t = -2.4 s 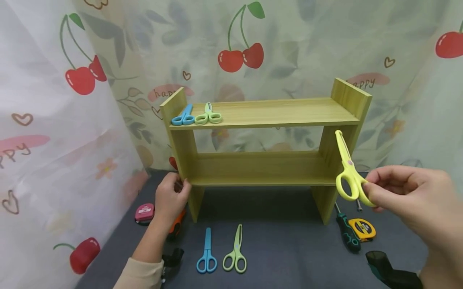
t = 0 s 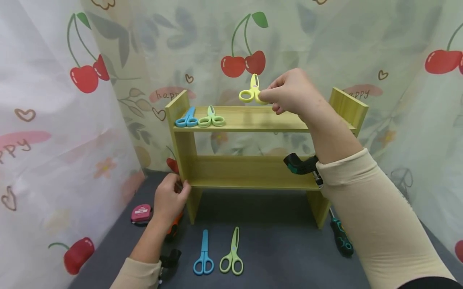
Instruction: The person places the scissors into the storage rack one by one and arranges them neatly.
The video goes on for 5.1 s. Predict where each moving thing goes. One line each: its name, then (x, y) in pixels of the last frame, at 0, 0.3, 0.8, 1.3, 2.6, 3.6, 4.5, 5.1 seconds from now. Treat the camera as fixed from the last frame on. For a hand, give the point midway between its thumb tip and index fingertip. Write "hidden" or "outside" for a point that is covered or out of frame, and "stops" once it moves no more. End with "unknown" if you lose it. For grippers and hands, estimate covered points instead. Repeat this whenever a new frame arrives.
yellow scissors: (254, 90) (248, 100) (242, 109) (240, 116) stops
right hand: (263, 102) (259, 111) (254, 119) (255, 120) (253, 112) (276, 133) (295, 178) (288, 189)

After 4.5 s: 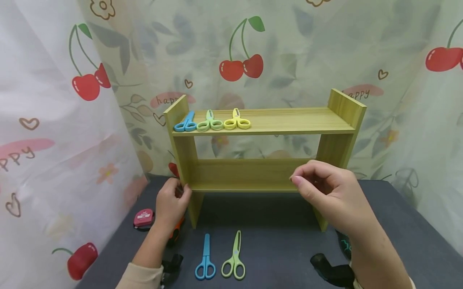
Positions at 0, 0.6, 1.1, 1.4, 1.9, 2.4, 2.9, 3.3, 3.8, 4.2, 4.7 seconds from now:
light green scissors: (235, 257) (235, 257) (235, 257) (235, 257) (235, 257) (235, 257) (235, 257) (235, 257) (235, 257) (235, 256) (238, 245)
right hand: (293, 180) (286, 191) (271, 197) (262, 206) (251, 216) (243, 227) (239, 238) (238, 250) (242, 262) (244, 263) (250, 251)

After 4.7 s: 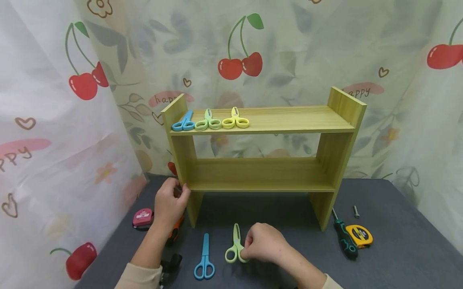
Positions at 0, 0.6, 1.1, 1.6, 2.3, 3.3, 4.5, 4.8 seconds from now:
light green scissors: (237, 245) (249, 230) (262, 222) (279, 215) (310, 201) (334, 180) (321, 125) (305, 115)
right hand: (249, 251) (262, 237) (275, 231) (294, 227) (321, 214) (340, 195) (328, 138) (313, 127)

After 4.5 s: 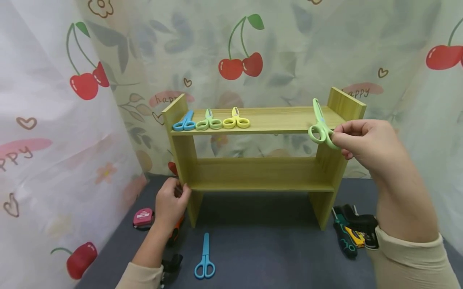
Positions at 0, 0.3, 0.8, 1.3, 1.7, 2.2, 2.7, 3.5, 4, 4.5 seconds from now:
light green scissors: (321, 125) (305, 115) (276, 108) (264, 118) stops
right hand: (328, 138) (313, 127) (285, 118) (279, 122) (281, 113) (296, 122) (313, 145) (332, 184) (305, 186) (273, 194)

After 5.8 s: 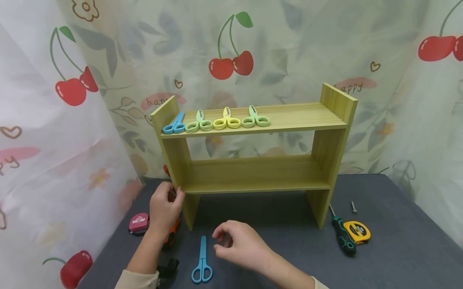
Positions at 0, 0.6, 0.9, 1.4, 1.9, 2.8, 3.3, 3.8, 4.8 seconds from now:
blue scissors: (203, 262) (203, 262) (203, 262) (203, 265) (203, 263) (206, 260) (215, 238) (235, 219) (289, 188)
right hand: (215, 241) (210, 264) (209, 266) (213, 265) (214, 265) (218, 263) (227, 242) (246, 226) (297, 199)

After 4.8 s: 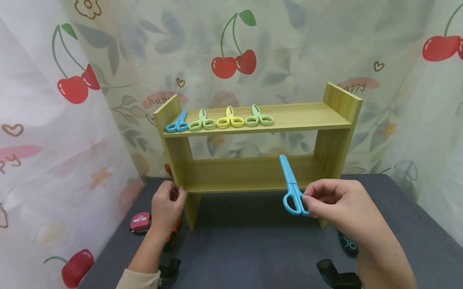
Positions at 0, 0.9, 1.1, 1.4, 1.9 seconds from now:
blue scissors: (293, 188) (315, 129) (309, 114) (295, 111) (285, 116)
right hand: (301, 198) (321, 142) (314, 124) (301, 118) (292, 118)

